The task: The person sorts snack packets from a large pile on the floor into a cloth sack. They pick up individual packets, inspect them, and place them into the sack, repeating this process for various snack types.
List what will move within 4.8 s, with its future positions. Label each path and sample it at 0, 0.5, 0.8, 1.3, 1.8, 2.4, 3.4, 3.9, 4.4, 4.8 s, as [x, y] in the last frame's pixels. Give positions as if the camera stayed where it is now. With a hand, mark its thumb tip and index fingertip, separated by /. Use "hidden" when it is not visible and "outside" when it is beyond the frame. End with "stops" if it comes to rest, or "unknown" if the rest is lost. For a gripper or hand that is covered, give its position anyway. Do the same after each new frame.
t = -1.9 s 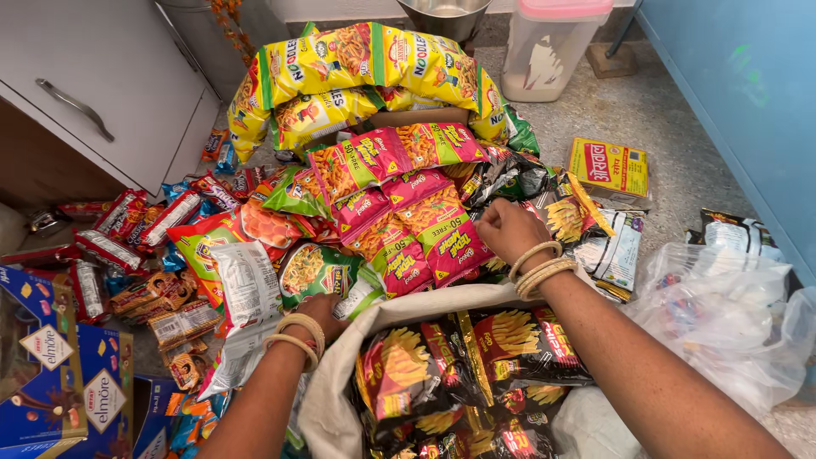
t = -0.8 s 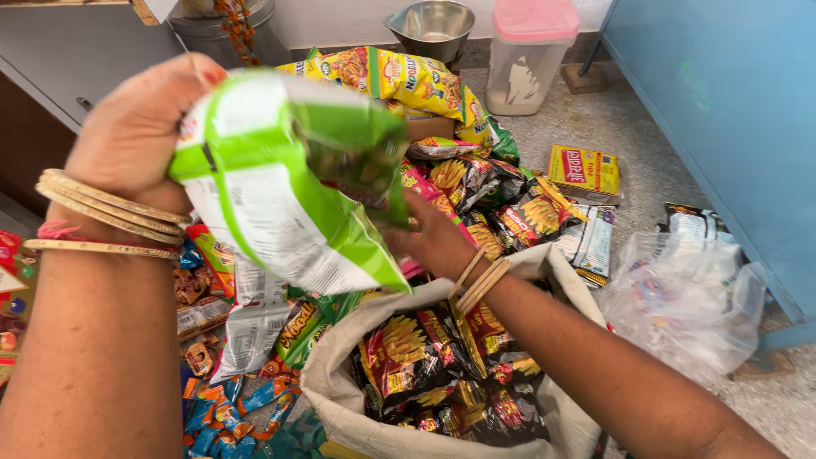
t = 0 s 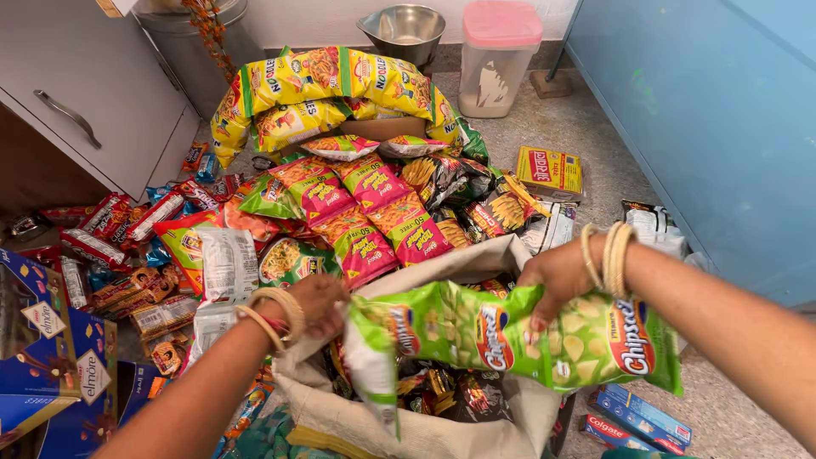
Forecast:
light green Chipsez packet strip: [497, 338] [474, 348] [446, 350] [427, 331] [429, 333] [428, 330] [423, 337] stops
dark green noodle packet strip: [296, 264] [296, 264] [296, 264] [296, 264] [296, 264] [296, 264] [307, 255] [311, 226] [260, 109] [424, 133]
cream cloth sack: [421, 363] [421, 363] [421, 363] [429, 355] [436, 349] [429, 344] [425, 332] [425, 340] [427, 365] [427, 365]
left hand: [354, 288]/[353, 297] [402, 370]/[409, 306] [320, 382]/[350, 325] [344, 321]/[347, 308] [378, 334]/[377, 307] [391, 305]/[393, 300] [310, 282]/[307, 296] [262, 222]/[260, 227] [131, 83]/[129, 82] [340, 179]/[345, 183]
right hand: [538, 336]/[531, 331] [508, 331]/[498, 333] [496, 321]/[496, 314] [494, 289]/[502, 278] [472, 295]/[471, 287] [426, 295]/[430, 291] [387, 281]/[389, 282] [387, 278]/[392, 279] [385, 262]/[374, 220] [502, 168]/[480, 171]

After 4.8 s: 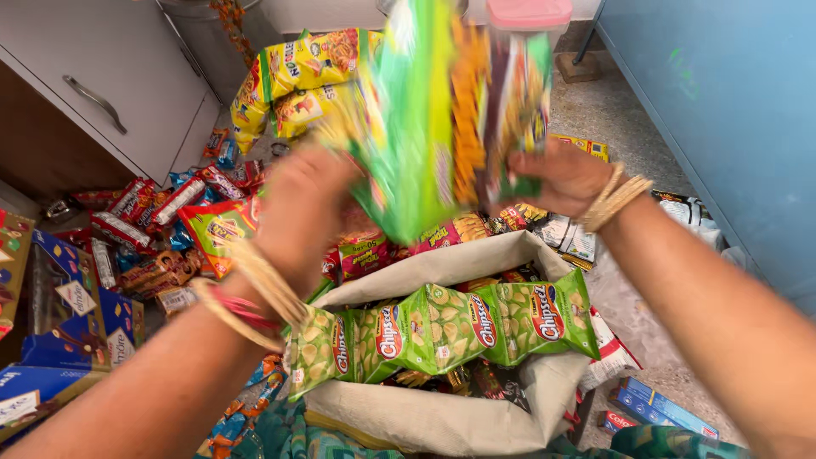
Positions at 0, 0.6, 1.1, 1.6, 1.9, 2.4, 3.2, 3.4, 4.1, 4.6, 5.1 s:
dark green noodle packet strip: [433, 121] [462, 350] [452, 402] [466, 410] [452, 420] [453, 398] [470, 377] stops
pink silver-backed snack packet pair: [253, 287] [253, 287] [253, 287] [253, 287] [253, 287] [253, 287] [282, 263] [269, 235] [418, 246] [451, 332] [421, 338]
cream cloth sack: [440, 351] [440, 351] [440, 351] [440, 351] [440, 351] [440, 351] [428, 335] [425, 339] [436, 363] stops
left hand: [349, 172]/[355, 175] [430, 452]/[437, 403] outside [409, 431]/[426, 370] [371, 406]/[396, 384] [365, 397]/[386, 372] [273, 296]/[256, 276] [273, 264]/[259, 256] [417, 284]/[429, 255] [434, 382]/[436, 319] [419, 399]/[436, 320]
right hand: [514, 160]/[492, 164] [539, 324]/[542, 299] [458, 398]/[441, 353] [464, 402]/[458, 371] [445, 412]/[442, 370] [448, 384]/[440, 347] [380, 285]/[384, 278] [373, 276]/[377, 275] [460, 224]/[442, 220] [482, 313]/[476, 299] [479, 351]/[462, 298]

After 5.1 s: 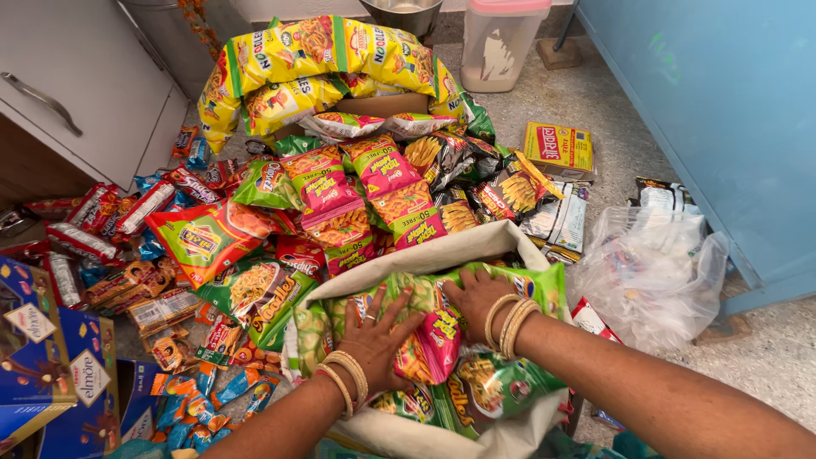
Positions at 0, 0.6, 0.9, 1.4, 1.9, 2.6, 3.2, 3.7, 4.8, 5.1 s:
light green Chipsez packet strip: [421, 291] [421, 291] [421, 291] [421, 291] [421, 291] [421, 291] [421, 291] [421, 291] [424, 271] [422, 261]
pink silver-backed snack packet pair: [408, 331] [409, 341] [409, 341] [409, 341] [409, 341] [416, 280] [411, 275] [418, 294] [424, 319] [424, 316]
cream cloth sack: [427, 351] [434, 352] [432, 335] [442, 278] [447, 279] [441, 295] [438, 297] [440, 306] [439, 328] [439, 328]
left hand: [408, 394]/[423, 313] [385, 311]/[383, 276] [338, 279]/[334, 268] [363, 171]/[364, 172] [372, 177]/[364, 171] [407, 354]/[419, 334] [381, 347]/[386, 327] [353, 420]/[374, 384] [337, 350]/[344, 294] [363, 321]/[366, 284]
right hand: [468, 342]/[449, 288] [455, 273]/[455, 240] [479, 234]/[481, 223] [510, 169]/[516, 163] [510, 173]/[514, 161] [433, 276]/[435, 259] [442, 303]/[446, 282] [434, 370]/[423, 349] [450, 335]/[435, 280] [441, 305]/[432, 258]

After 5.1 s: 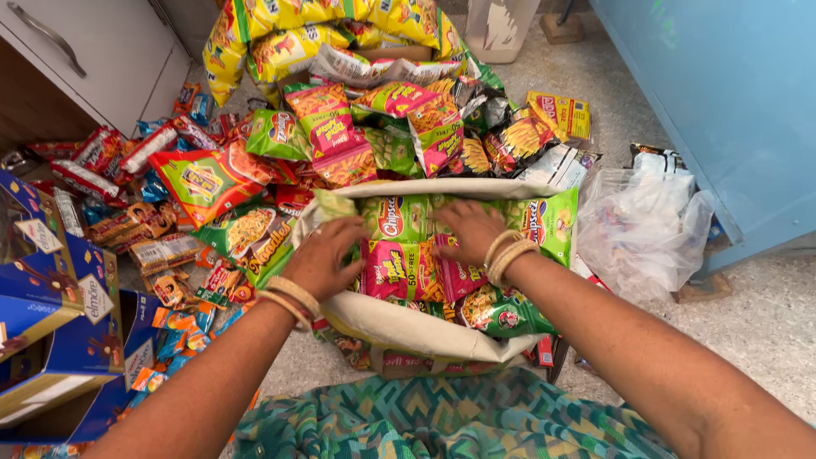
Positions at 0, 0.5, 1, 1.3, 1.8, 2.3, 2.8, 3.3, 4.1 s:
light green Chipsez packet strip: [421, 217] [446, 222] [432, 222] [432, 225] [399, 232] stops
pink silver-backed snack packet pair: [421, 270] [415, 280] [402, 273] [400, 277] [414, 281] stops
cream cloth sack: [433, 278] [429, 279] [409, 272] [415, 278] [413, 291] [420, 284] stops
pink and green snack packet strip: [331, 136] [331, 136] [331, 136] [331, 136] [331, 136] [334, 133] [346, 135] [341, 160] [350, 149]
pink and green snack packet strip: [421, 115] [421, 115] [421, 115] [421, 115] [421, 115] [421, 115] [421, 115] [423, 128] [441, 98]
left hand: [363, 266]/[367, 232] [313, 255]/[299, 244] [245, 184]/[249, 182] [329, 185]/[327, 167] [326, 248]/[326, 233] [340, 169]/[320, 148] [341, 145]/[341, 143] [329, 174]/[331, 181] [321, 156]/[320, 157]
right hand: [437, 259]/[431, 215] [389, 280]/[376, 223] [384, 272]/[365, 229] [383, 276]/[359, 230] [372, 257]/[365, 227] [387, 154]/[392, 149] [377, 163]/[382, 146] [421, 176]/[419, 166] [425, 112]/[427, 118]

